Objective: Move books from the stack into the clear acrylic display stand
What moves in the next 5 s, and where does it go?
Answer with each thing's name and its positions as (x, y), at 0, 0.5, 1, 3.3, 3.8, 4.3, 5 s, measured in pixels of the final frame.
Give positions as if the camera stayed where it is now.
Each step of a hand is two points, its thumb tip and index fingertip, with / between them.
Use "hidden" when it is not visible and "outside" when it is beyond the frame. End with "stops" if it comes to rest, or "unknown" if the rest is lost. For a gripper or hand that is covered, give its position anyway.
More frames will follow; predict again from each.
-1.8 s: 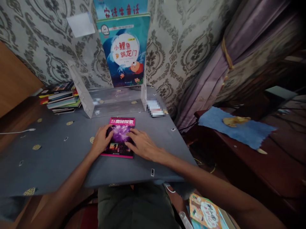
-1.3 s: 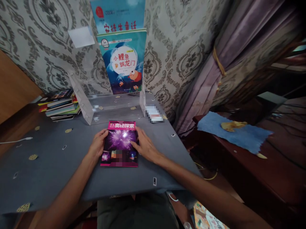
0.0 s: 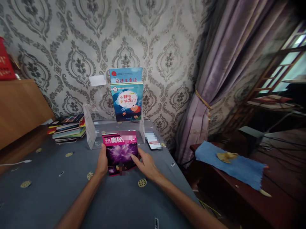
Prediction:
magenta book with purple starburst cover: (121, 154) (120, 153) (122, 149) (127, 115) (129, 115) (130, 118) (130, 118)
left hand: (104, 141)/(113, 142) (109, 153)/(109, 156) (109, 145)/(110, 145) (115, 116)/(117, 117) (117, 114)/(119, 119) (118, 119)/(119, 121) (119, 120)/(119, 120)
right hand: (131, 155)/(133, 157) (135, 152)/(134, 154) (136, 147)/(135, 149) (137, 122)/(136, 112) unknown

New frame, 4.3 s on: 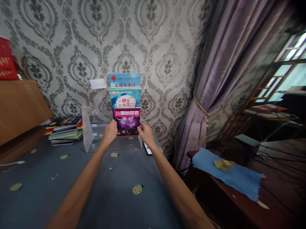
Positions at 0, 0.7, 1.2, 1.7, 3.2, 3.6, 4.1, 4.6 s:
dark navy military and sports book: (66, 121) (66, 121) (66, 121) (66, 121) (63, 122) (64, 121) (61, 125) (57, 141)
left hand: (115, 122)/(117, 124) (117, 123)/(117, 123) (118, 122)/(117, 123) (118, 123)/(117, 124) (76, 127)/(73, 124) (76, 124)/(76, 123) (68, 133)/(69, 125) (57, 156)/(65, 144)
right hand: (137, 127)/(136, 121) (138, 127)/(136, 120) (138, 127)/(135, 121) (138, 127)/(136, 122) (132, 140)/(127, 136) (128, 160)/(123, 158) (128, 160)/(122, 160) (127, 161)/(123, 162)

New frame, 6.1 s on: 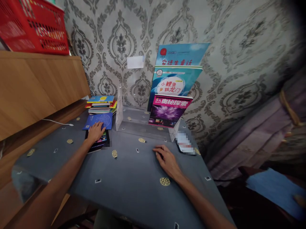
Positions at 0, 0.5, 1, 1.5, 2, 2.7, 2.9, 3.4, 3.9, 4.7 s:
dark navy military and sports book: (98, 139) (97, 148) (94, 155) (98, 167) (141, 176) (164, 181) (166, 178) stops
left hand: (105, 127)/(103, 123) (107, 136)/(103, 137) (106, 136)/(103, 131) (112, 142)/(111, 138) (150, 148)/(150, 144) (157, 160)/(158, 151) (151, 149)/(153, 148) (150, 152)/(154, 149) (152, 155)/(153, 147) (152, 155)/(154, 148)
right hand: (157, 153)/(151, 151) (157, 153)/(151, 151) (157, 153)/(151, 151) (156, 153)/(150, 151) (159, 150)/(153, 146) (164, 148)/(158, 144) (156, 154)/(150, 147) (152, 160)/(150, 155) (164, 157)/(167, 151) (168, 158)/(167, 153)

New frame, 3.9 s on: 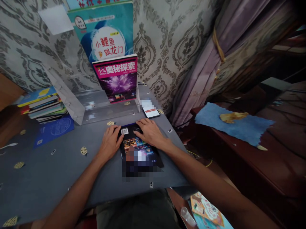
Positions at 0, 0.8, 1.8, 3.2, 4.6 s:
left hand: (122, 134)/(122, 126) (122, 134)/(123, 127) (150, 158)/(157, 153) (121, 151)/(127, 143) (111, 181)/(123, 179)
right hand: (134, 131)/(135, 124) (137, 130)/(136, 125) (147, 124)/(140, 121) (127, 154)/(123, 143) (164, 175)/(152, 169)

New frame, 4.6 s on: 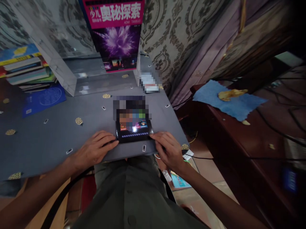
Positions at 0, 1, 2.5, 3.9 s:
dark navy military and sports book: (132, 119) (134, 119) (134, 120) (113, 121)
left hand: (109, 145)/(119, 143) (140, 141)/(155, 138) (118, 113)/(119, 105) (134, 108)/(128, 109)
right hand: (158, 141)/(147, 136) (162, 137)/(156, 130) (144, 102)/(139, 99) (141, 101)/(134, 96)

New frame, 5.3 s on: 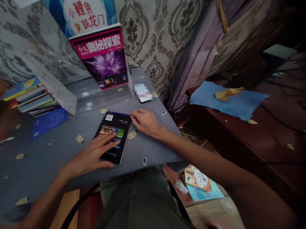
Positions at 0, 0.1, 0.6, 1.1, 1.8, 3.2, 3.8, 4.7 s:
dark navy military and sports book: (111, 136) (111, 136) (111, 132) (111, 132) (111, 134) (98, 110) (121, 132) (122, 131)
left hand: (115, 160)/(121, 140) (114, 161)/(119, 143) (123, 152)/(124, 143) (120, 151)/(123, 146) (102, 130)/(100, 120) (88, 120)/(90, 113) (107, 140)/(116, 129) (108, 122)/(110, 113)
right hand: (132, 118)/(130, 117) (129, 119)/(128, 117) (123, 119)/(121, 113) (121, 134)/(120, 119) (127, 156)/(121, 133) (128, 115)/(125, 114) (136, 113)/(126, 113) (129, 116)/(125, 113)

